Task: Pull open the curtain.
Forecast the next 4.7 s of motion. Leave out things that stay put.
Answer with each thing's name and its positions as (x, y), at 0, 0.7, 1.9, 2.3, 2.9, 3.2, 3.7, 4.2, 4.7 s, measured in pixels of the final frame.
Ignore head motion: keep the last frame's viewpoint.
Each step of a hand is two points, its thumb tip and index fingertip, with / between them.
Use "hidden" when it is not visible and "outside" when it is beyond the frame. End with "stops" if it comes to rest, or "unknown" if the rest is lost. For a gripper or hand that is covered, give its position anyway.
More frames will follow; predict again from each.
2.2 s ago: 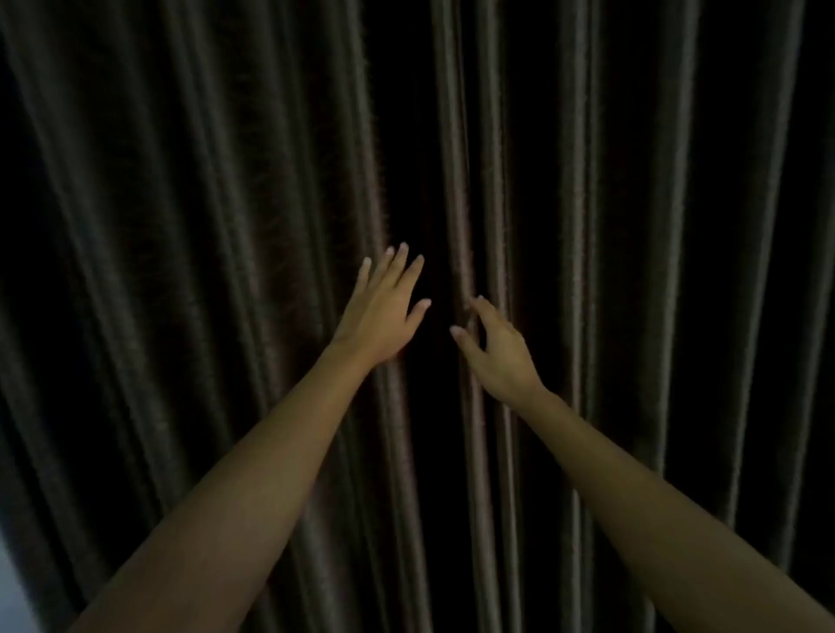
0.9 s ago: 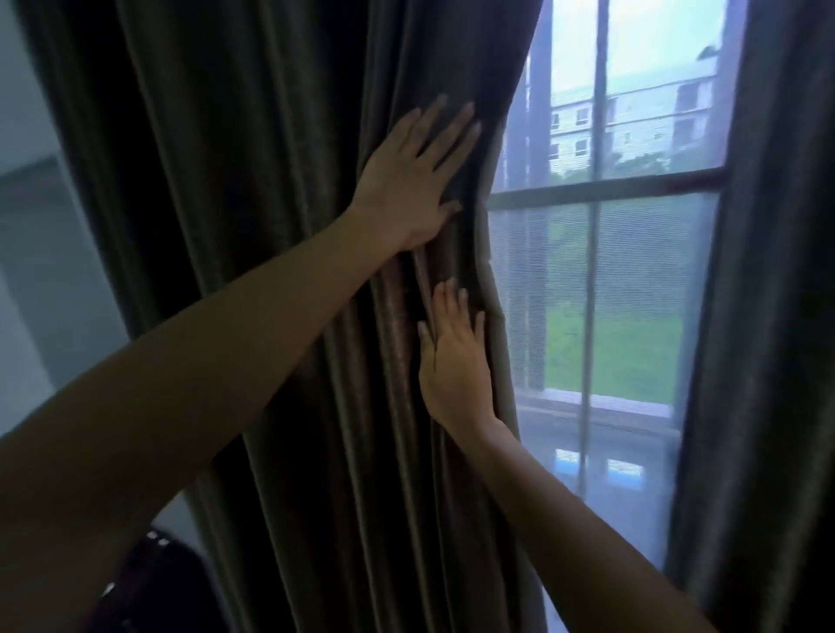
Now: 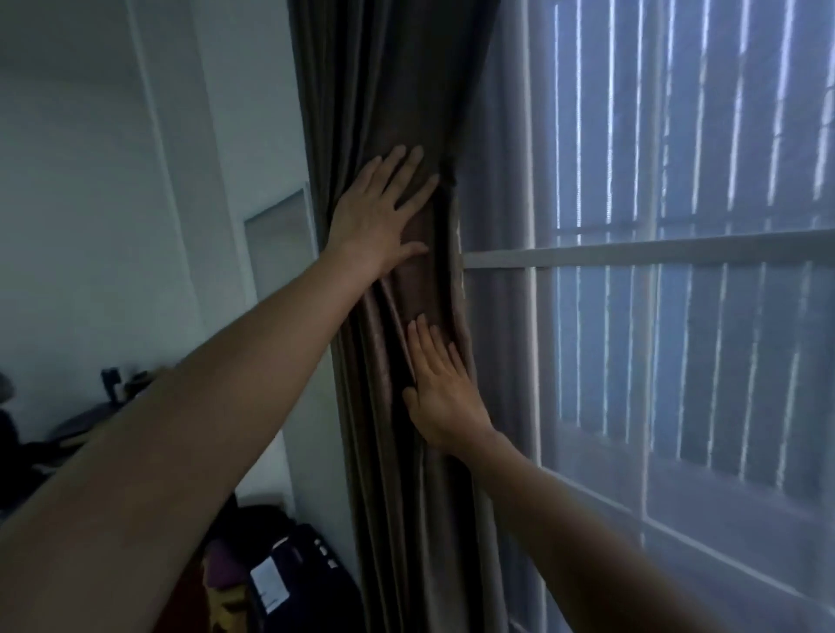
brown curtain panel: (404, 300) (369, 329) hidden hidden hidden hidden hidden hidden hidden
left hand: (428, 245)/(435, 170) (393, 265)/(394, 209) unknown
right hand: (406, 385)/(415, 321) (392, 402)/(391, 359) unknown

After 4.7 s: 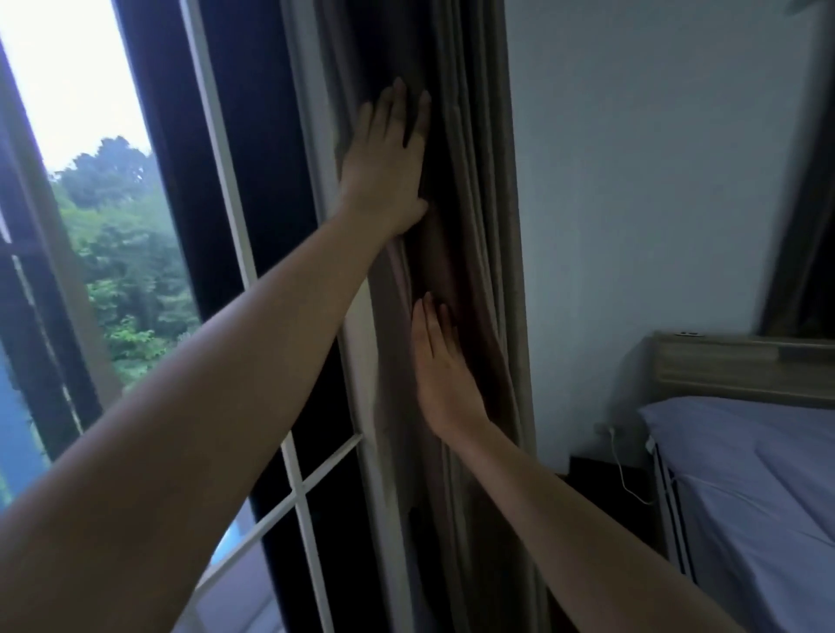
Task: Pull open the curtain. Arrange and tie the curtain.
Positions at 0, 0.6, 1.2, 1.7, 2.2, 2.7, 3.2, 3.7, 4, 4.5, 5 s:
brown curtain panel: (457, 287) (368, 364) (325, 406) (355, 443) (383, 475) (390, 506) (387, 513) (374, 500) (369, 523) (394, 468) (406, 493)
left hand: (427, 206)/(421, 91) (301, 184)/(263, 78) (329, 221)/(243, 90) (253, 457)/(246, 335) (280, 491)/(285, 363) (274, 521)/(277, 388) (283, 494)/(274, 402) (254, 500)/(282, 416) (277, 482)/(257, 393) (329, 439)/(303, 354) (391, 427)/(324, 359)
right hand: (431, 364)/(426, 302) (320, 490)/(309, 417) (471, 357)/(438, 326) (355, 361)/(392, 276) (411, 605)/(404, 523) outside/(363, 601) outside (403, 341)/(442, 255) (404, 471)/(407, 389) (418, 604)/(413, 519) outside/(379, 576)

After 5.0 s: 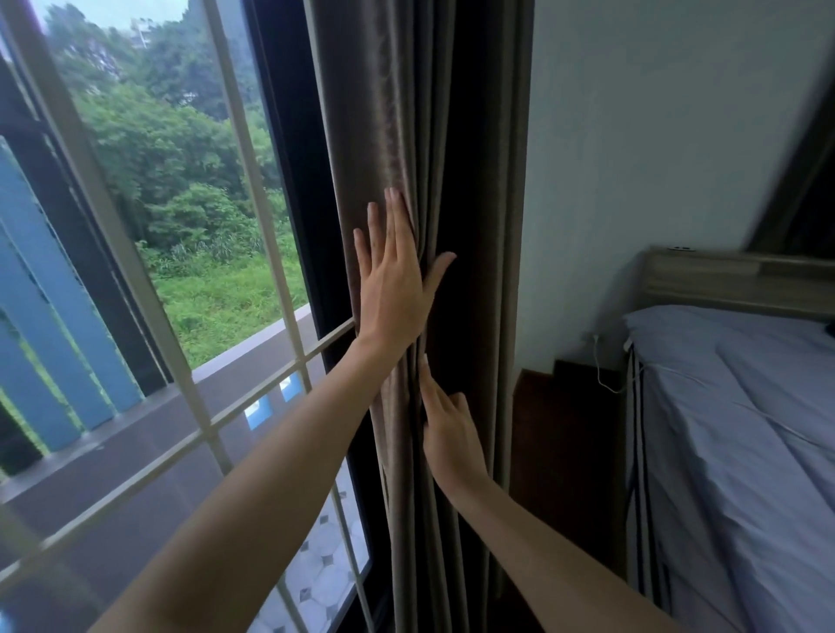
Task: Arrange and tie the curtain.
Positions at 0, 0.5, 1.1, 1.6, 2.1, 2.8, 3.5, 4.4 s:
brown curtain panel: (446, 300) (439, 293) (443, 310) (451, 306) (456, 297) (443, 289) (452, 292) (453, 255)
left hand: (440, 249)/(391, 199) (383, 278)/(382, 206) (389, 278)/(382, 208) (412, 268)/(392, 212) (409, 267)/(386, 213) (403, 269)/(386, 211) (428, 267)/(410, 210) (435, 265)/(420, 205)
right hand: (422, 411)/(422, 361) (460, 285)/(494, 237) (446, 356)/(460, 299) (446, 401)/(443, 345) (439, 391)/(430, 343) (449, 326)/(468, 273) (448, 409)/(448, 355) (499, 288)/(503, 246)

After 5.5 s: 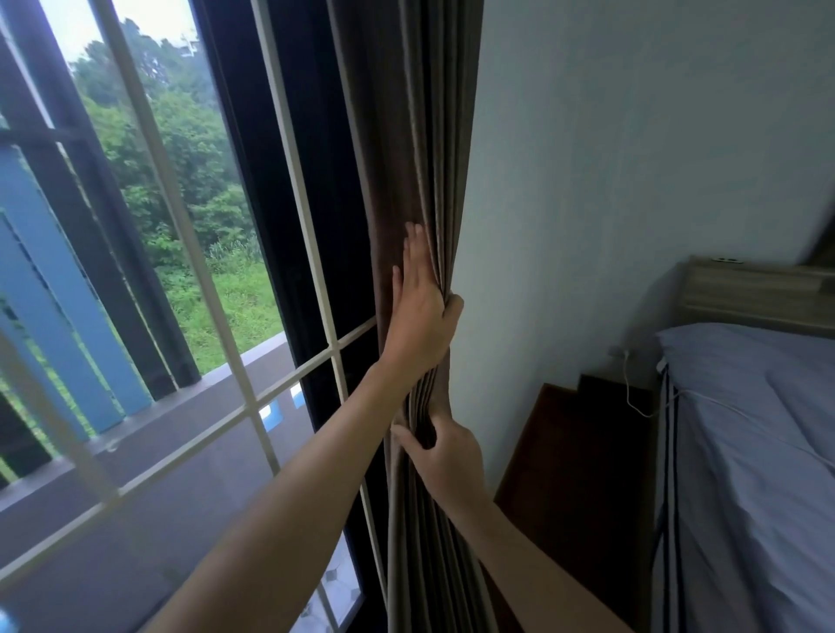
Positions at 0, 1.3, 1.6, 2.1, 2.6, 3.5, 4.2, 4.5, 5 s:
brown curtain panel: (424, 274) (434, 283) (423, 292) (410, 303) (407, 335) (418, 334) (423, 335) (425, 340) (419, 342)
brown fabric curtain tieback: hidden hidden hidden hidden (446, 465) (508, 494) (447, 524) (443, 527) (423, 524)
left hand: (451, 295)/(415, 226) (447, 395)/(442, 380) (439, 398)/(432, 383) (436, 394)/(411, 382) (436, 380)/(401, 377) (449, 378)/(415, 368) (454, 393)/(426, 379) stops
right hand: (393, 425)/(411, 418) (431, 419)/(445, 378) (422, 423)/(420, 399) (410, 422)/(417, 411) (455, 455)/(456, 439) (463, 442)/(462, 442) (453, 470)/(451, 462) (441, 469)/(445, 418) (439, 463)/(438, 456)

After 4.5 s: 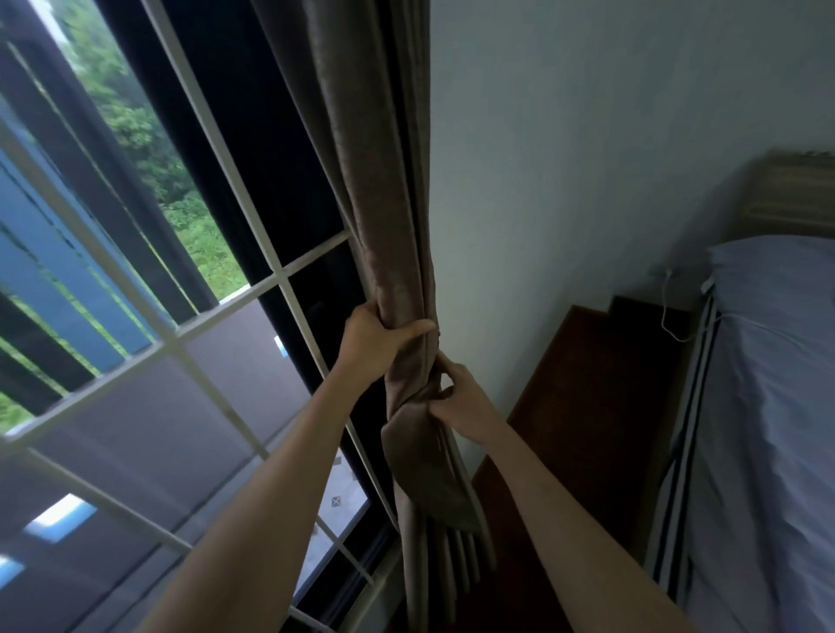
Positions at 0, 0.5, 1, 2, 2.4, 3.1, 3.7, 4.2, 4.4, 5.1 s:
brown curtain panel: (397, 261) (395, 264) (400, 283) (413, 264) (422, 273) (396, 274) (401, 281) (392, 292) (390, 298) (395, 307)
brown fabric curtain tieback: (420, 457) (402, 452) (424, 452) (428, 382) (446, 378) (444, 367) (460, 391) (427, 393) (440, 445) (406, 439)
left hand: (433, 321)/(403, 303) (433, 320)/(401, 302) (428, 433)/(406, 413) (449, 389)/(420, 352) (459, 383)/(442, 360) (440, 391)/(422, 379) (443, 398)/(415, 373) (432, 402)/(424, 422) (421, 408)/(409, 430) (379, 454)/(375, 478)
right hand: (419, 401)/(430, 347) (421, 394)/(420, 387) (420, 387)/(421, 377) (447, 388)/(442, 367) (471, 390)/(444, 381) (449, 376)/(439, 376) (483, 428)/(470, 400) (432, 447)/(425, 417) (434, 425)/(425, 428) (393, 460)/(392, 456)

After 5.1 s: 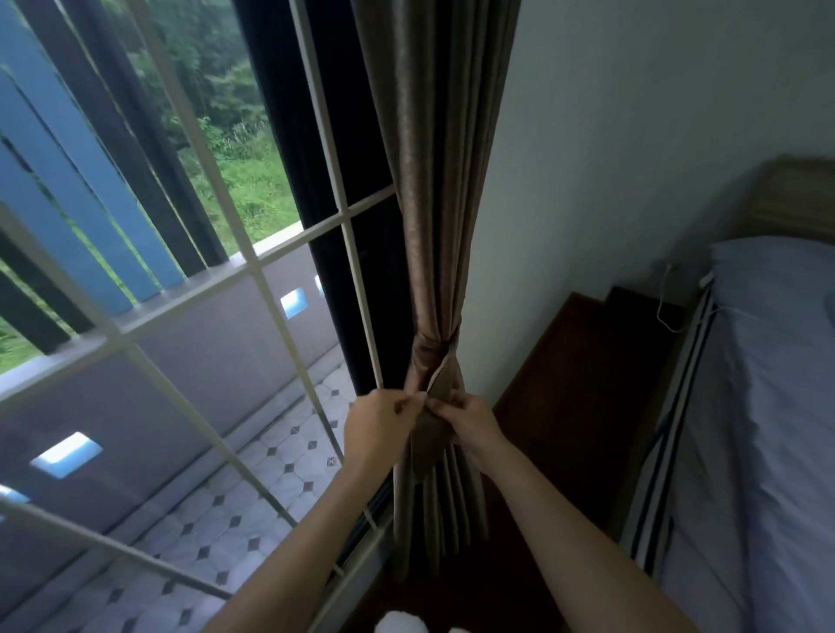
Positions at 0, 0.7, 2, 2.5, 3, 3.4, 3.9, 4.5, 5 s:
brown curtain panel: (438, 261) (440, 254) (547, 208) (555, 206) (551, 199) (541, 210) (544, 211) (544, 213) (526, 210)
brown fabric curtain tieback: (438, 385) (429, 369) (481, 323) (498, 308) (489, 306) (484, 307) (485, 311) (488, 317) (488, 304)
left hand: (417, 394)/(411, 416) (404, 392)/(410, 407) (468, 328)/(471, 318) (489, 297)/(500, 320) (478, 307)/(464, 292) (485, 305)/(473, 289) (475, 309)/(462, 290) (479, 307)/(468, 293) (477, 307)/(476, 303)
right hand: (424, 403)/(423, 400) (418, 399)/(414, 404) (519, 316)/(507, 289) (531, 310)/(518, 289) (532, 307)/(520, 289) (516, 311)/(509, 292) (519, 309)/(512, 291) (519, 310)/(512, 294) (525, 311)/(519, 296)

